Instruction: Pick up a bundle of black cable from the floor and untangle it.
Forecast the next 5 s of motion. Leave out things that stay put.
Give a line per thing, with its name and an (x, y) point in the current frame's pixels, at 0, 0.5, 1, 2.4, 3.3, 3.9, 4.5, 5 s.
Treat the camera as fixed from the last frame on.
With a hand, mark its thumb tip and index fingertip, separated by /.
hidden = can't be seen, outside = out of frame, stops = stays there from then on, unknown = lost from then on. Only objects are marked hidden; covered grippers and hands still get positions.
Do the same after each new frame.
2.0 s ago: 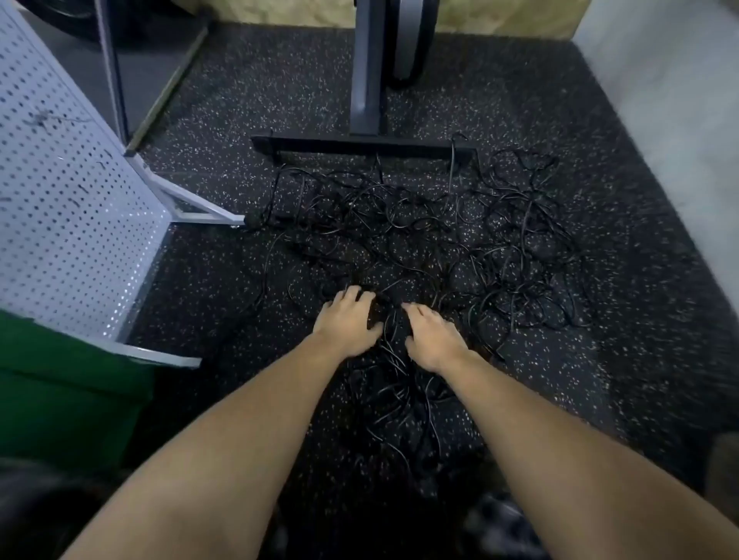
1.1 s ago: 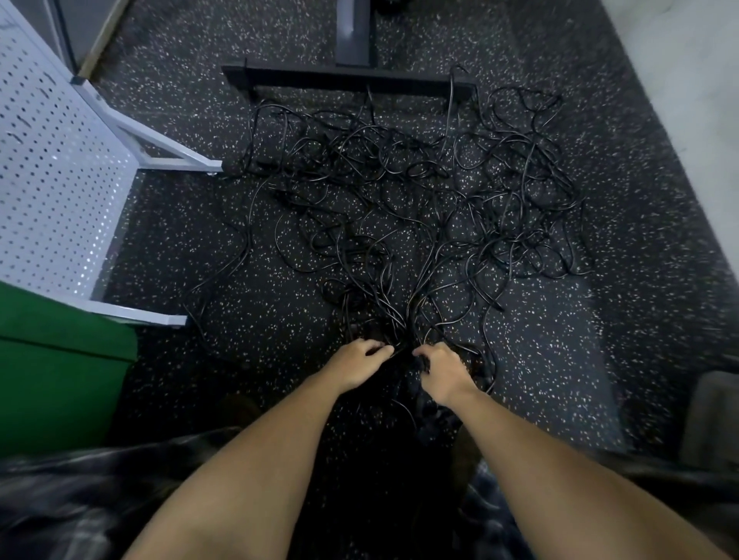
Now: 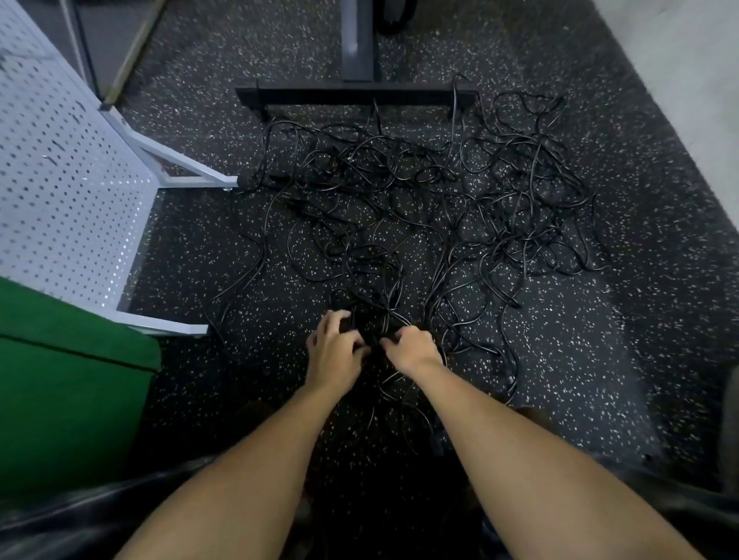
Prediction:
black power cable: (375, 338) (377, 295) (391, 105) outside outside outside outside outside
left hand: (366, 347)/(362, 345) (372, 294)/(363, 304) (346, 153)/(372, 86) outside (365, 1)/(349, 38) outside (420, 180)/(424, 143) (394, 77)/(390, 78)
right hand: (383, 338)/(394, 343) (380, 288)/(372, 294) (413, 139)/(383, 121) outside outside (346, 156)/(334, 105) outside/(356, 30) outside/(388, 35)

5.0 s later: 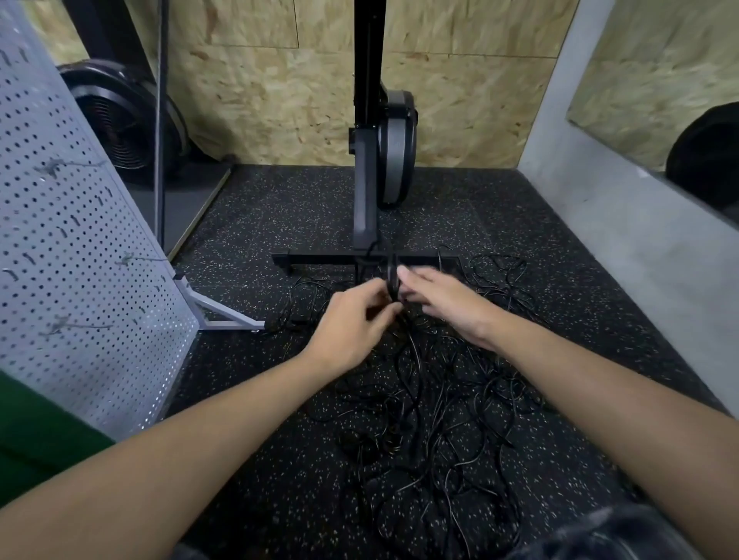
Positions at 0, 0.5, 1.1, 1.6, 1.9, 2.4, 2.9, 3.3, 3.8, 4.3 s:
black power cable: (395, 291) (386, 288) (405, 322) (386, 317) (382, 304) (376, 278) (387, 263) (392, 278) (437, 272) (402, 293)
left hand: (399, 304)/(397, 303) (359, 255)/(357, 264) (413, 346)/(401, 355) (383, 302)/(381, 311) (378, 296)/(381, 298) (357, 297)/(353, 267) (369, 259)/(378, 260) (378, 263)/(377, 274) (381, 364)/(370, 380) (385, 282)/(369, 275)
right hand: (392, 263)/(393, 270) (401, 323)/(394, 333) (401, 289)/(390, 292) (396, 323)/(391, 330) (385, 317)/(384, 304) (397, 284)/(384, 306) (412, 276)/(395, 269) (400, 287)/(387, 309) (432, 260)/(417, 264) (383, 323)/(391, 311)

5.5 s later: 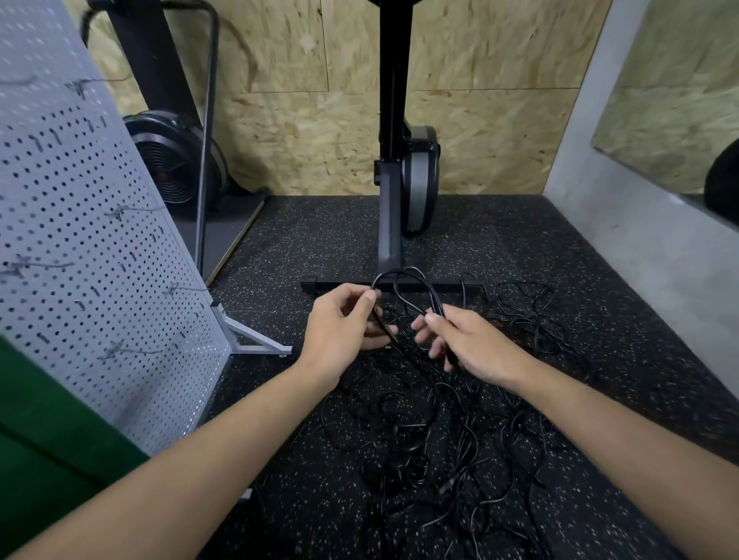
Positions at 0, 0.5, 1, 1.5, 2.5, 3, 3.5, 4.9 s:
black power cable: (413, 303) (422, 306) (452, 291) (481, 287) (425, 334) (408, 334) (413, 319) (424, 301)
left hand: (369, 293)/(380, 297) (381, 296)/(388, 311) (413, 397)/(417, 401) (387, 364)/(378, 350) (393, 332)/(400, 328) (390, 313)/(381, 306) (325, 313)/(362, 304) (369, 318)/(382, 288)
right hand: (427, 315)/(413, 333) (420, 324)/(406, 334) (444, 289)/(433, 297) (480, 282)/(463, 284) (413, 365)/(432, 348) (420, 351)/(436, 362) (435, 331)/(438, 350) (434, 315)/(433, 335)

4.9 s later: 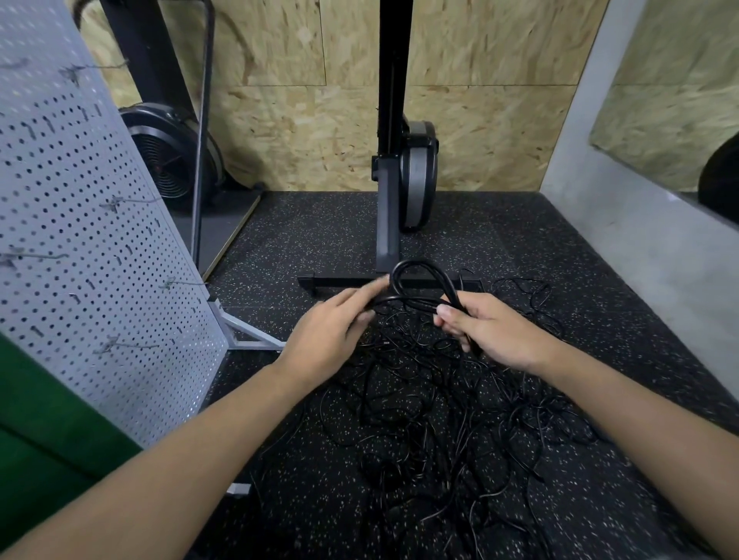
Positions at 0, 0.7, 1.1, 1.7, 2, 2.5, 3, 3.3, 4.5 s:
black power cable: (427, 294) (442, 292) (452, 296) (433, 289) (422, 294) (417, 297) (412, 306) (417, 315) (449, 295)
left hand: (372, 312)/(385, 281) (342, 311)/(360, 293) (359, 323)/(363, 301) (381, 302)/(389, 314) (379, 303)/(396, 307) (390, 310)/(391, 312) (382, 307)/(381, 309) (403, 326)/(390, 326) (424, 380)/(414, 364)
right hand: (437, 308)/(436, 328) (453, 302)/(453, 324) (461, 306)/(463, 328) (444, 304)/(436, 319) (427, 313)/(418, 321) (421, 316)/(407, 318) (415, 327)/(412, 342) (423, 323)/(419, 342) (441, 292)/(434, 300)

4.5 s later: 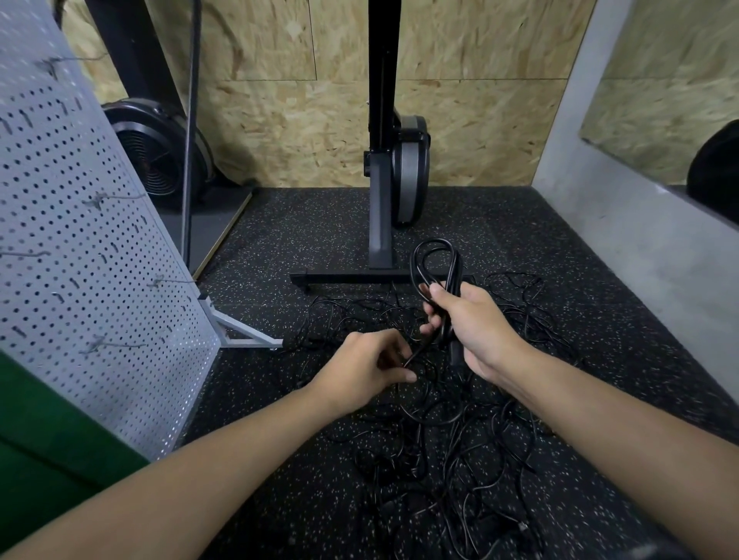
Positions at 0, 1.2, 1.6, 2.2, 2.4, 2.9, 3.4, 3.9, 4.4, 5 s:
black power cable: (439, 289) (447, 291) (453, 296) (450, 294) (472, 291) (434, 294) (412, 336) (400, 340) (418, 311) (411, 322)
left hand: (415, 375)/(405, 358) (401, 318)/(396, 340) (395, 329)/(403, 328) (425, 367)/(432, 355) (417, 364)/(416, 370) (412, 331)/(413, 329) (404, 339)/(395, 323) (403, 327)/(392, 311) (382, 303)/(388, 320) (388, 308)/(380, 322)
right hand: (430, 286)/(424, 295) (440, 296)/(429, 295) (444, 295)/(441, 296) (442, 294)/(431, 299) (463, 285)/(449, 286) (423, 293)/(431, 315) (396, 382)/(408, 362) (411, 355)/(407, 366) (420, 317)/(416, 332) (405, 330)/(401, 344)

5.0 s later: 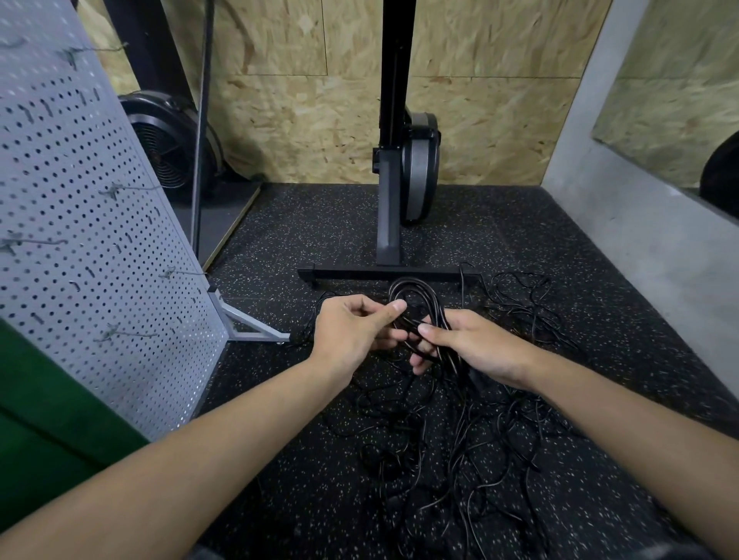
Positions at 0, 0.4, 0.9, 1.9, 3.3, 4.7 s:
black power cable: (424, 318) (430, 307) (464, 286) (417, 348) (414, 327) (437, 325)
left hand: (401, 304)/(393, 317) (397, 290)/(399, 318) (433, 360)/(431, 361) (427, 351)/(411, 335) (379, 306)/(397, 306) (422, 330)/(403, 317)
right hand: (417, 326)/(413, 340) (419, 316)/(417, 325) (455, 288)/(453, 297) (417, 374)/(431, 377) (412, 338)/(407, 345) (420, 312)/(433, 322)

